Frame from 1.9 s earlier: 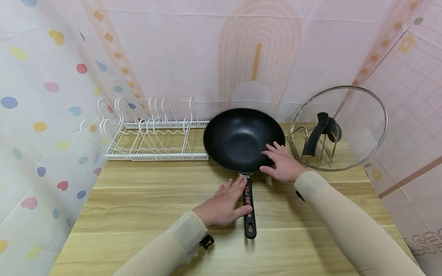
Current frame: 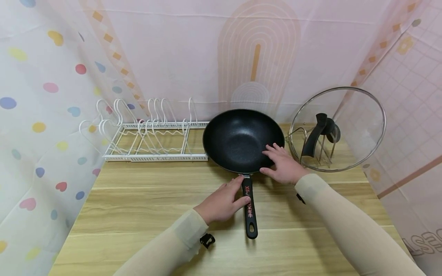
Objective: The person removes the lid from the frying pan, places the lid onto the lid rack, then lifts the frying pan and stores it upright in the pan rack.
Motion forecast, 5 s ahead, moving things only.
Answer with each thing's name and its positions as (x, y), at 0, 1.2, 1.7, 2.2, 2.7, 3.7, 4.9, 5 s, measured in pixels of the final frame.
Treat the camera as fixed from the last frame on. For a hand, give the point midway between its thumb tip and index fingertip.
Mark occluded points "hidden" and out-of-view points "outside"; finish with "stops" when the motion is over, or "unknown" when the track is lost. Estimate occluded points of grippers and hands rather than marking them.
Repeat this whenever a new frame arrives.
left hand: (236, 185) (236, 179) (237, 179) (237, 180) (238, 180) (245, 177) stops
right hand: (251, 161) (250, 168) (243, 182) (238, 188) (235, 197) (227, 197) stops

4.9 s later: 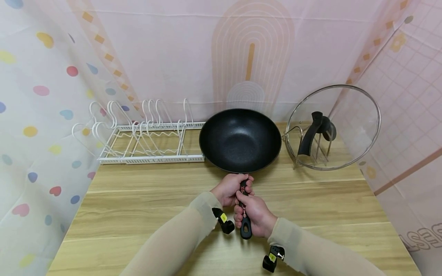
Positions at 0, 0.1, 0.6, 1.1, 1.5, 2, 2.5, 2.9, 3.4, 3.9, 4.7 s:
black frying pan: (240, 143) (240, 143) (241, 144) (240, 144) (241, 143) (241, 143) (241, 142) (241, 141) (240, 140) (239, 138) (238, 135)

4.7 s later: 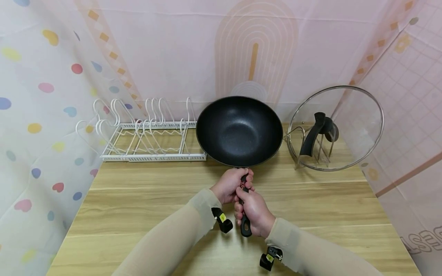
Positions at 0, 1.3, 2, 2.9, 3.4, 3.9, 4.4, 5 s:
black frying pan: (240, 134) (236, 131) (235, 130) (232, 126) (231, 124) (228, 123) (226, 121) (224, 120)
left hand: (240, 172) (237, 171) (236, 169) (234, 167) (233, 166) (231, 164) stops
right hand: (226, 193) (224, 192) (222, 191) (221, 190) (219, 189) (217, 188) stops

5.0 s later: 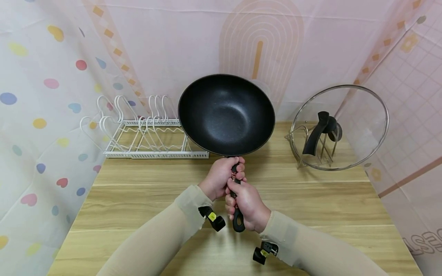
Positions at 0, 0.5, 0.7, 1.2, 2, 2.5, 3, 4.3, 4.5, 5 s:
black frying pan: (227, 118) (224, 117) (223, 116) (221, 115) (215, 112) (210, 111) (203, 110) (195, 106) stops
left hand: (231, 160) (229, 160) (229, 159) (227, 159) (224, 158) (221, 158) (218, 158) (212, 158) stops
right hand: (217, 185) (216, 185) (216, 184) (215, 184) (214, 184) (211, 186) (208, 188) (205, 198) (204, 200) (201, 201)

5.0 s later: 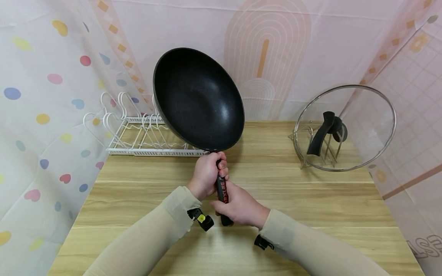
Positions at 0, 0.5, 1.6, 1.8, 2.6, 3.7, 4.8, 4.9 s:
black frying pan: (199, 103) (197, 101) (185, 97) (184, 96) (174, 91) (163, 86) (153, 82) (153, 81)
left hand: (213, 157) (211, 158) (205, 155) (204, 154) (200, 151) (195, 148) (190, 147) (190, 148)
right hand: (204, 200) (203, 204) (199, 199) (198, 199) (196, 193) (194, 187) stops

